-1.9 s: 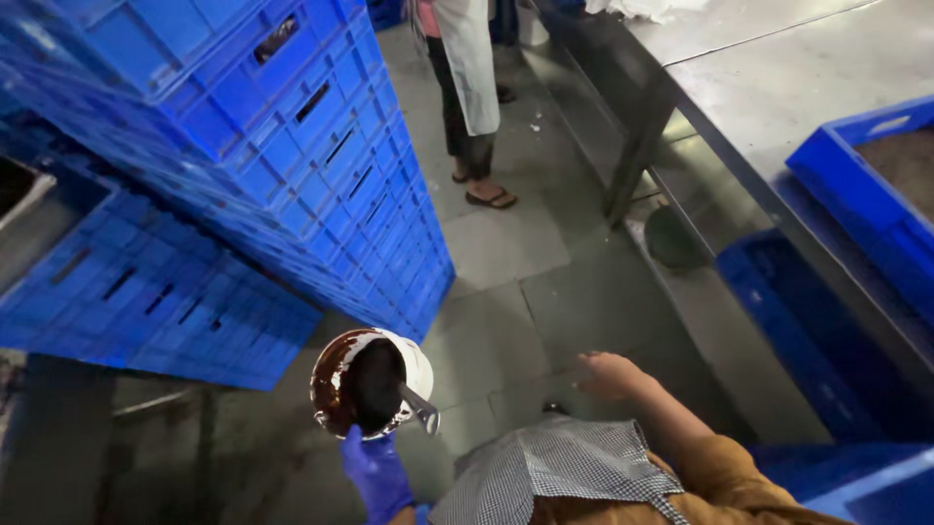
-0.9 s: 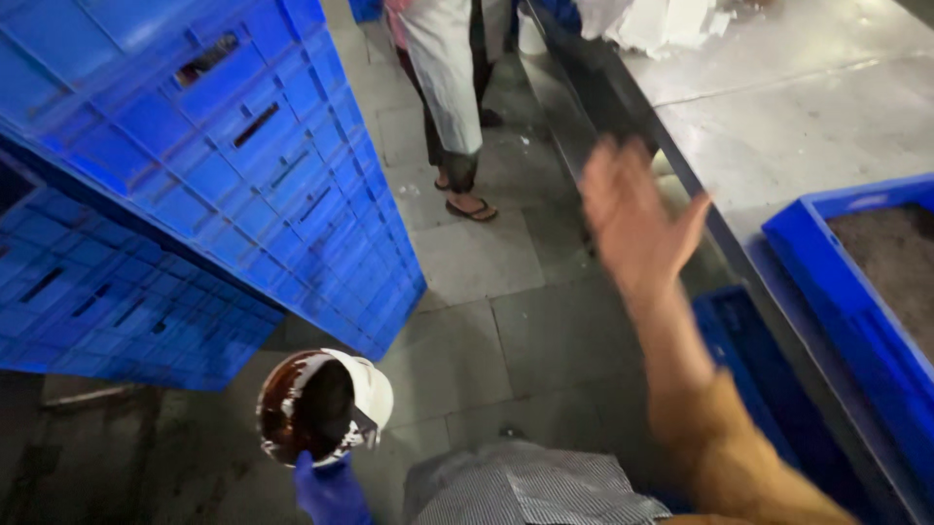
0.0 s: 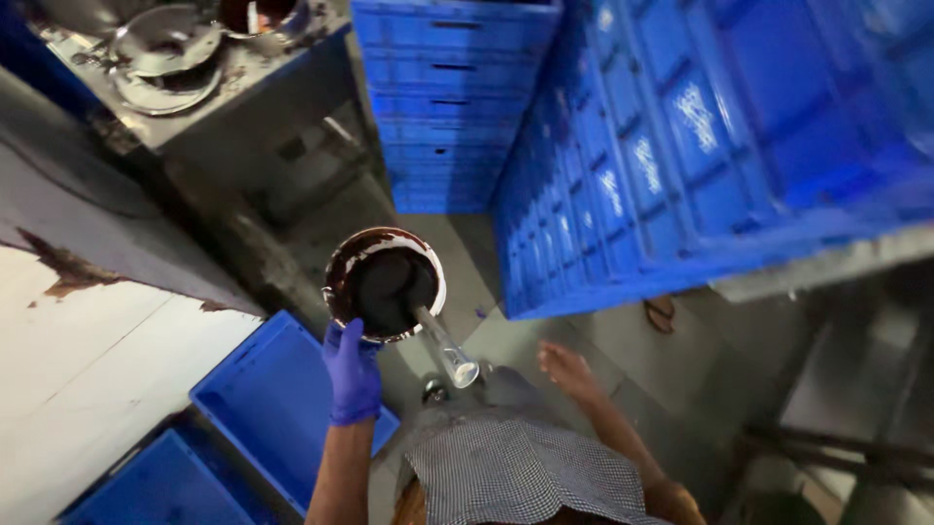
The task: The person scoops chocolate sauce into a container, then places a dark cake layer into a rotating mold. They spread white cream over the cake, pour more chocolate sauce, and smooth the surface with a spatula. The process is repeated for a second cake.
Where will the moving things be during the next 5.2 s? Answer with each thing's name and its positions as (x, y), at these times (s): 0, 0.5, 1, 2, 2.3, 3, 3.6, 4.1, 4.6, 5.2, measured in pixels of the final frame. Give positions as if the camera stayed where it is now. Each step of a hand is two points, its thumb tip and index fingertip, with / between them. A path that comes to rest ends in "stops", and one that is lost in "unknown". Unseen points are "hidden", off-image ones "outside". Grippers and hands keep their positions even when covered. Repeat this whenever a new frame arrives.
white chocolate container with ladle: (384, 284) (276, 209) (172, 88) (99, 36) (110, 38) (109, 31) (122, 43) (116, 39) (134, 22) outside
clear plastic jug with orange print: hidden (250, 4) (250, 4) (281, 40) (282, 36) (279, 36) (283, 53) (288, 60) (264, 15) outside
left hand: (353, 322)/(351, 313) (264, 250)/(253, 235) (154, 126)/(145, 114) (79, 66)/(72, 64) (90, 70)/(86, 69) (87, 62)/(86, 63) (104, 75)/(97, 73) (95, 69)/(88, 69) (116, 57)/(114, 60) (156, 29)/(151, 44)
right hand: (536, 352)/(532, 338) (462, 227)/(456, 222) (328, 58)/(318, 39) (288, 19)/(289, 16) (287, 23)/(283, 11) (277, 8)/(284, 6) (272, 42)/(278, 30) (263, 54)/(276, 45) outside outside

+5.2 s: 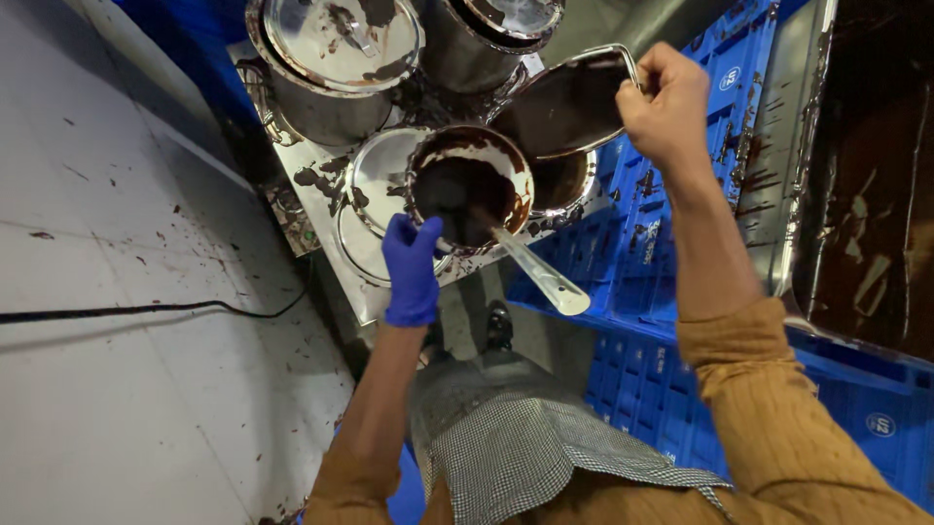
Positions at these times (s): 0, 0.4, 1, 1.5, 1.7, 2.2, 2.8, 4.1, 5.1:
white chocolate container with ladle: (468, 190) (492, 184) (488, 175) (427, 182) (417, 189) (411, 196) (401, 207) (485, 174) (495, 168)
clear plastic jug with orange print: (566, 105) (567, 90) (562, 75) (524, 148) (510, 167) (502, 173) (497, 176) (571, 108) (584, 74)
left hand: (436, 219)/(422, 229) (457, 211)/(444, 223) (451, 205)/(441, 213) (396, 224)/(389, 227) (383, 232)/(374, 234) (376, 242)/(363, 221) (367, 253)/(354, 236) (445, 201)/(432, 214) (451, 196)/(439, 205)
right hand: (625, 84)/(637, 92) (601, 107)/(616, 111) (609, 96)/(625, 105) (538, 136)/(556, 140) (508, 159)/(533, 157) (493, 173)/(514, 162) (490, 176)/(498, 174) (628, 95)/(644, 106) (627, 99)/(648, 115)

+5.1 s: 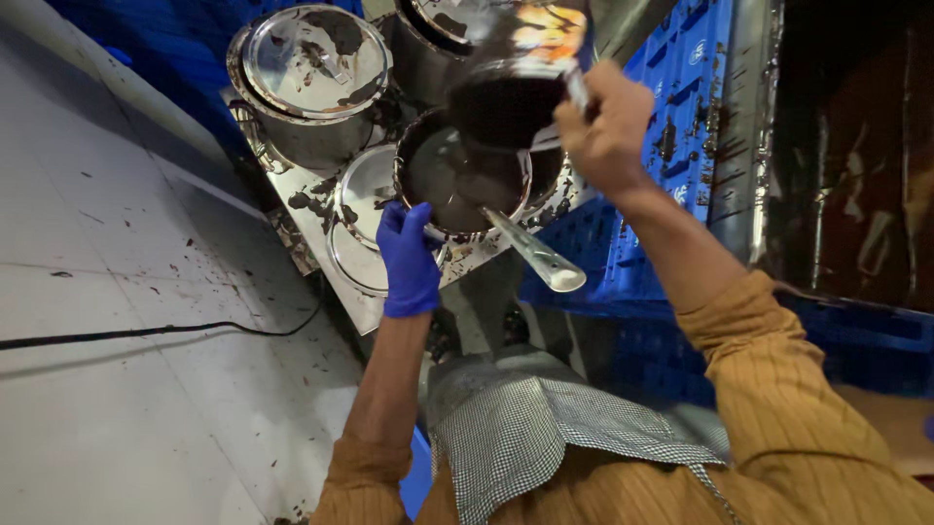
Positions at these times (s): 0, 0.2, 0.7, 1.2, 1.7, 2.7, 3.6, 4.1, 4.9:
white chocolate container with ladle: (463, 175) (446, 178) (406, 191) (388, 196) (386, 201) (435, 183) (429, 180) (426, 193) (573, 303)
clear plastic jug with orange print: (522, 76) (540, 70) (489, 161) (495, 187) (492, 170) (513, 106) (526, 120) (504, 158) (504, 158)
left hand: (423, 207)/(413, 216) (407, 217)/(399, 222) (372, 239)/(362, 225) (358, 247)/(345, 225) (357, 250)/(346, 235) (403, 216)/(393, 232) (391, 219)/(383, 226) (387, 232)/(379, 228) (523, 338)/(522, 299)
right hand: (567, 93)/(590, 106) (569, 67)/(586, 89) (485, 154)/(499, 145) (480, 179)/(488, 166) (476, 162)/(476, 163) (554, 93)/(573, 99) (554, 94)/(561, 114) (528, 144)/(524, 133) (617, 435)/(637, 405)

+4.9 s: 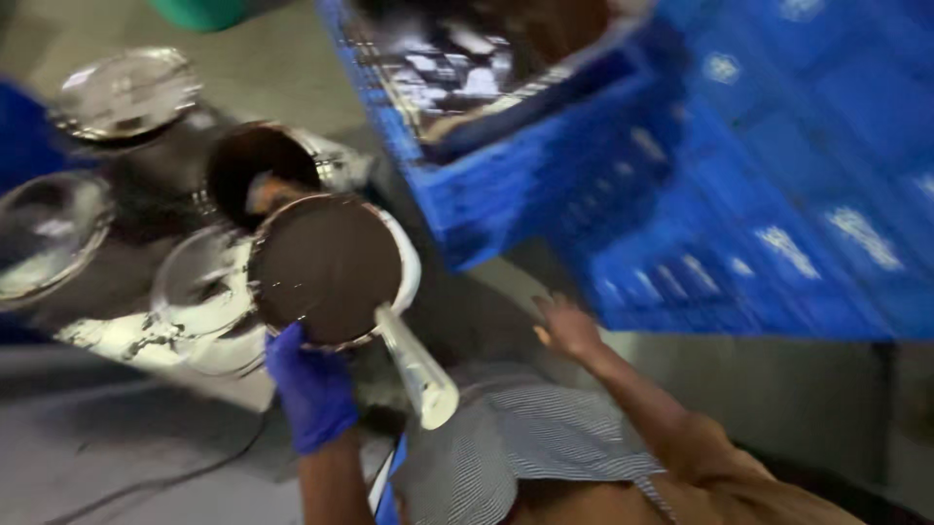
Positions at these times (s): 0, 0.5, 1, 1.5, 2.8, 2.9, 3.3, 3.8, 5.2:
white chocolate container with ladle: (331, 271) (581, 278) (728, 373) outside outside outside outside hidden outside
left hand: (294, 330)/(290, 300) (515, 288)/(519, 250) (667, 330)/(686, 317) (836, 524)/outside outside outside outside unknown
right hand: (536, 331)/(533, 296) (615, 417)/(636, 380) (641, 507)/(702, 506) outside outside outside outside outside outside

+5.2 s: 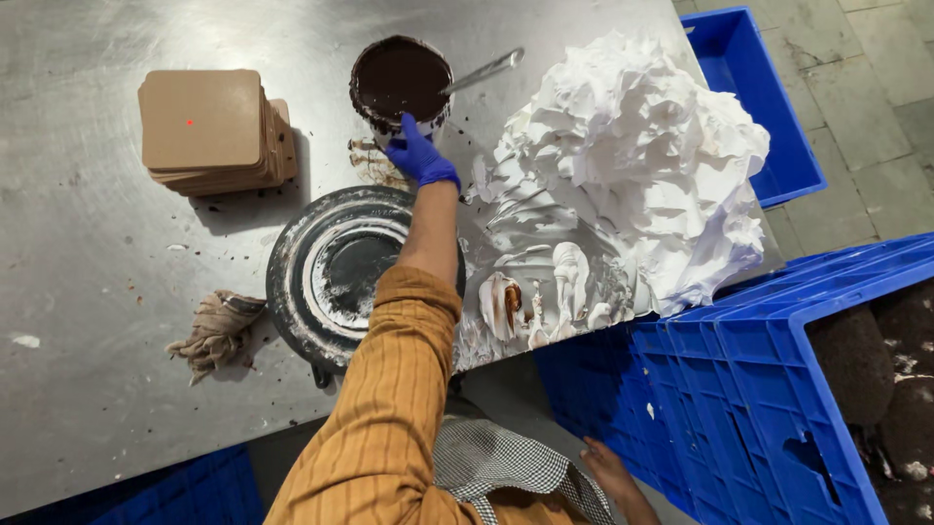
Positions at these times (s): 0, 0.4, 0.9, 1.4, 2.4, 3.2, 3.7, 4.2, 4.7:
brown wiping cloth: (216, 334) (216, 334) (250, 302) (214, 373) outside (336, 421) (307, 449) (296, 455) (307, 413)
left hand: (393, 99)/(385, 101) (458, 176)/(449, 153) (248, 327)/(224, 291) (193, 358)/(207, 341) (265, 471)/(274, 456) (330, 441)/(342, 421) (275, 435)/(268, 421) (296, 416)/(275, 410) (261, 414)/(250, 396)
right hand: (573, 441)/(576, 426) (535, 420)/(535, 401) (350, 434)/(334, 407) (249, 364)/(238, 345) (373, 504)/(334, 461) (356, 423)/(347, 400) (325, 462)/(308, 442) (303, 476)/(291, 470) (319, 448)/(298, 438)

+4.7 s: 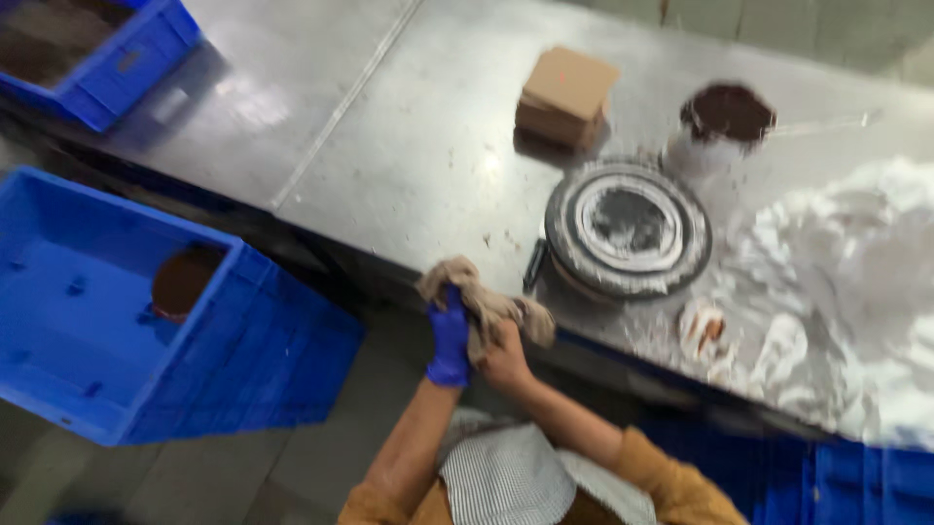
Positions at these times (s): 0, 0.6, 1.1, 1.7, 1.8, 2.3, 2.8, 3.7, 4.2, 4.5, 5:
brown wiping cloth: (485, 303) (413, 227) (449, 196) (463, 191) (455, 185) (479, 189) (458, 192) (520, 228) (492, 195) stops
black-handled palette knife: (537, 251) (537, 251) (537, 251) (537, 251) (537, 251) (537, 251) (537, 251) (576, 205) (696, 315) (686, 319) (667, 311)
left hand: (457, 281)/(455, 267) (409, 210)/(414, 202) (446, 215)/(449, 193) (462, 183)/(473, 175) (459, 175)/(468, 162) (482, 208)/(484, 174) (458, 176)/(455, 165) (533, 261)/(544, 228) (546, 202)/(549, 186) (586, 169)/(583, 183) (584, 399)/(596, 396)
right hand: (475, 333)/(468, 315) (511, 301)/(529, 268) (488, 274)/(506, 222) (459, 228)/(453, 202) (471, 214)/(479, 188) (490, 211)/(483, 205) (480, 264)/(484, 230) (541, 273)/(546, 259) (665, 387)/(688, 361) (692, 403)/(694, 360) (702, 401)/(683, 352)

